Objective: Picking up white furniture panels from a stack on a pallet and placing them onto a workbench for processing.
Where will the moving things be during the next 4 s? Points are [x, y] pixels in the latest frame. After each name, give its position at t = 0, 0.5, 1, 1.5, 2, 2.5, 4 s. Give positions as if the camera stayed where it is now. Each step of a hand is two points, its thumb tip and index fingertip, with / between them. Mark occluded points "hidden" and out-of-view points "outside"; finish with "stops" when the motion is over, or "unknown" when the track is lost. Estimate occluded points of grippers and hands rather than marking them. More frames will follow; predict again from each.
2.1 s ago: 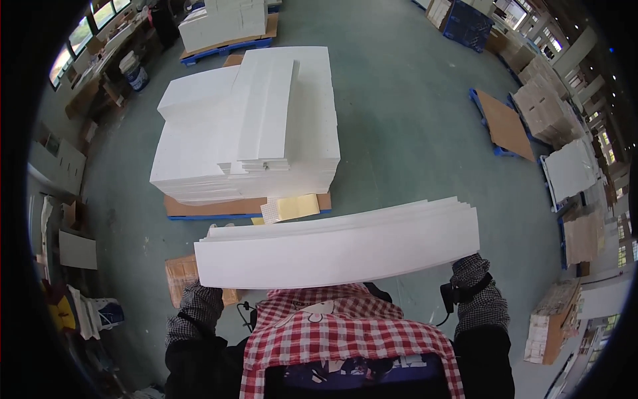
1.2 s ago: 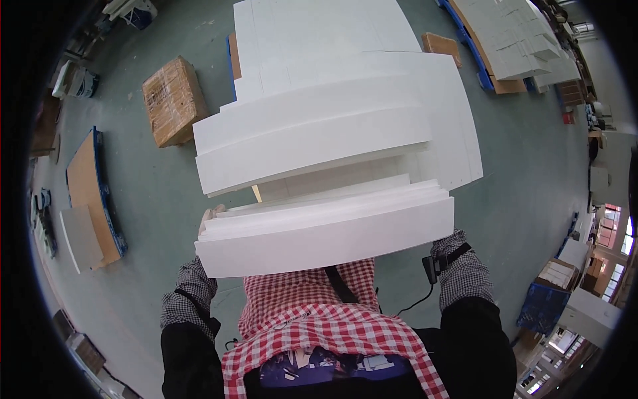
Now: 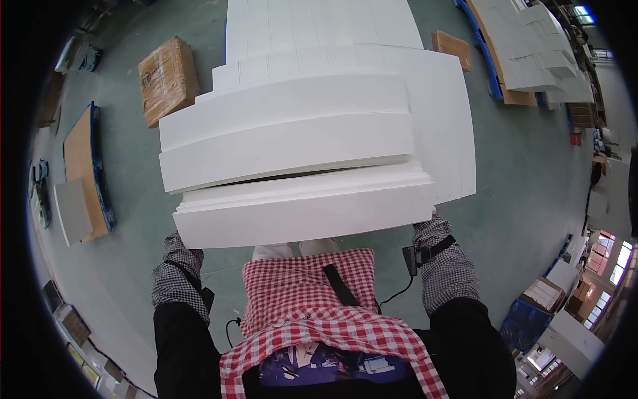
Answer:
stack of long white panels: [307, 212] [309, 209] [313, 201] [309, 203] [312, 197] [310, 195] [311, 190]
left hand: [182, 195]/[200, 191] [184, 191]/[206, 186] [187, 188]/[210, 182] unknown

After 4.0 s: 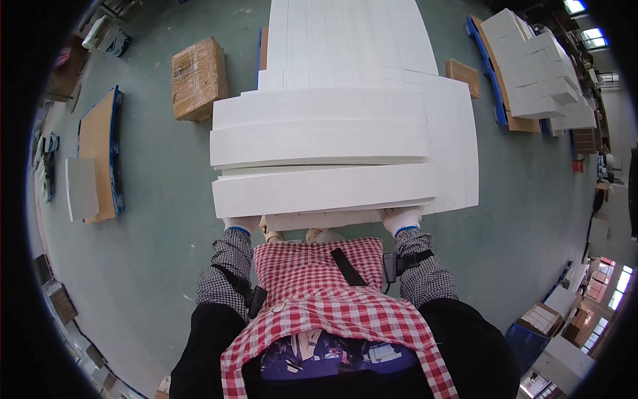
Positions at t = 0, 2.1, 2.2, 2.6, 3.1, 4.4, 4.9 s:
stack of long white panels: [325, 190] [325, 169] [320, 172] [319, 166] [350, 164] hidden hidden
left hand: [261, 204]/[252, 193] [252, 190]/[244, 178] [243, 188]/[248, 175] [218, 182]/[237, 180] [232, 247]/[236, 258] [124, 251]/[128, 254] [99, 191]/[103, 193]
right hand: [387, 202]/[391, 187] [396, 174]/[391, 161] [396, 175]/[395, 160] [367, 187]/[374, 178] [381, 235]/[382, 251] [157, 132]/[168, 135] [133, 76]/[142, 76]

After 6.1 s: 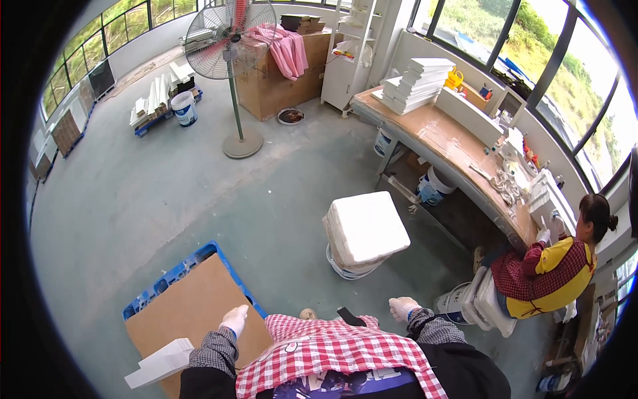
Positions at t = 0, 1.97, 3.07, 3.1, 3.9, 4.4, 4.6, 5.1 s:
stack of long white panels: [427, 70] [424, 73] [423, 71] [424, 69] [416, 79] [417, 75] [418, 74] [413, 75]
left hand: [244, 308]/[246, 315] [400, 85]/[400, 85] [393, 91]/[390, 89] [399, 88]/[394, 87] [399, 58]/[394, 75] [394, 56]/[392, 73] [387, 59]/[389, 74] [382, 56]/[386, 71]
right hand: [391, 301]/[391, 309] [412, 94]/[414, 95] [449, 80]/[443, 85] [455, 78]/[449, 83] [454, 66]/[451, 73] [457, 66]/[450, 72] [452, 64]/[445, 71] [449, 70]/[444, 75]

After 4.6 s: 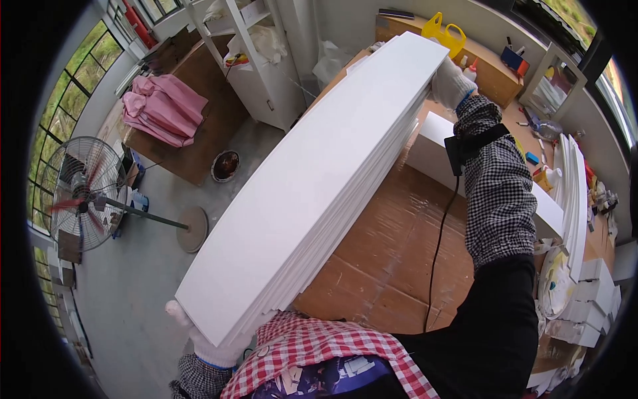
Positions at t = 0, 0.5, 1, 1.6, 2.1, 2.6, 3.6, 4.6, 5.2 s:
stack of long white panels: [309, 182] [292, 192] [278, 213] [284, 220] [225, 250] [146, 299] [174, 388] outside hidden
left hand: [166, 302]/[216, 271] [157, 289]/[206, 264] [144, 286]/[189, 266] [210, 304]/[193, 279] [151, 290]/[154, 274] [138, 350]/[137, 330] outside outside unknown
right hand: [436, 35]/[420, 54] [431, 57]/[420, 71] [430, 93]/[425, 103] [432, 145]/[422, 119] [458, 78]/[413, 106] [179, 197]/[157, 179] [118, 337]/[126, 345] outside unknown

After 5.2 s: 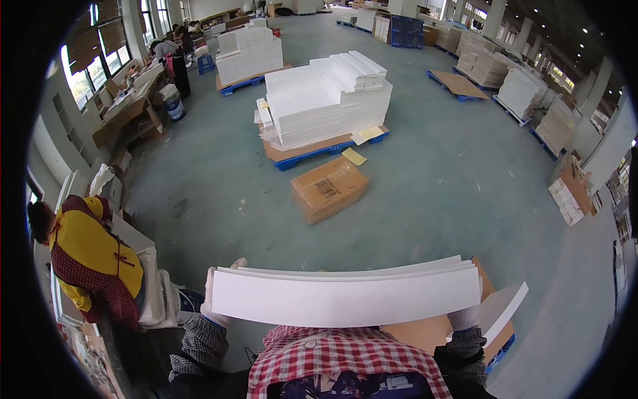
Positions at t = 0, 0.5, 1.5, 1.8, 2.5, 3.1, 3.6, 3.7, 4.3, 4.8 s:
stack of long white panels: [347, 296] [399, 131] [445, 70] [443, 61] [414, 48] [387, 54] [377, 59] stops
left hand: [211, 262]/[239, 263] [300, 138]/[323, 149] [391, 85]/[400, 91] [395, 78]/[402, 83] [393, 81]/[393, 83] [392, 94]/[389, 96] [389, 95]/[387, 99] [389, 97]/[386, 101] [395, 86]/[384, 89] [409, 95]/[406, 95]
right hand: [466, 278]/[460, 274] [487, 210]/[478, 206] [490, 106]/[486, 106] [475, 89]/[472, 89] [415, 57]/[413, 58] [369, 56]/[369, 60] [355, 64]/[356, 69] [355, 64]/[355, 69] [366, 69]/[369, 71] [376, 73]/[378, 72]

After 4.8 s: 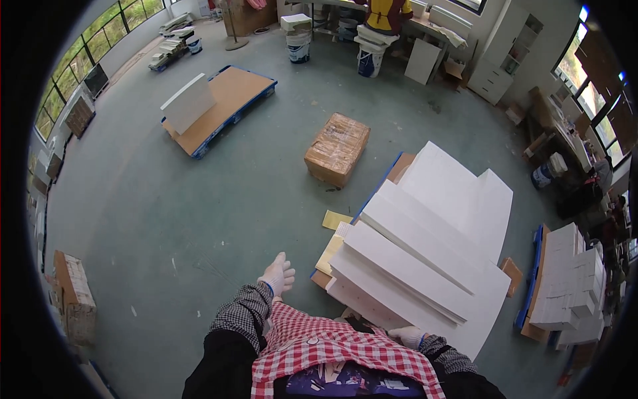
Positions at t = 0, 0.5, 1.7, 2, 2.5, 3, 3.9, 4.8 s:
left hand: [281, 256]/[290, 267] [185, 285]/[186, 293] [207, 140]/[206, 150] [225, 83]/[225, 89] [243, 71]/[240, 79] [250, 48]/[250, 53] [239, 35]/[237, 38] [271, 2]/[271, 4]
right hand: [390, 332]/[388, 341] [294, 281]/[304, 277] [287, 107]/[290, 112] [297, 107]/[300, 111] [309, 62]/[310, 66] [302, 38]/[304, 39] [272, 4]/[272, 4] [295, 1]/[294, 3]

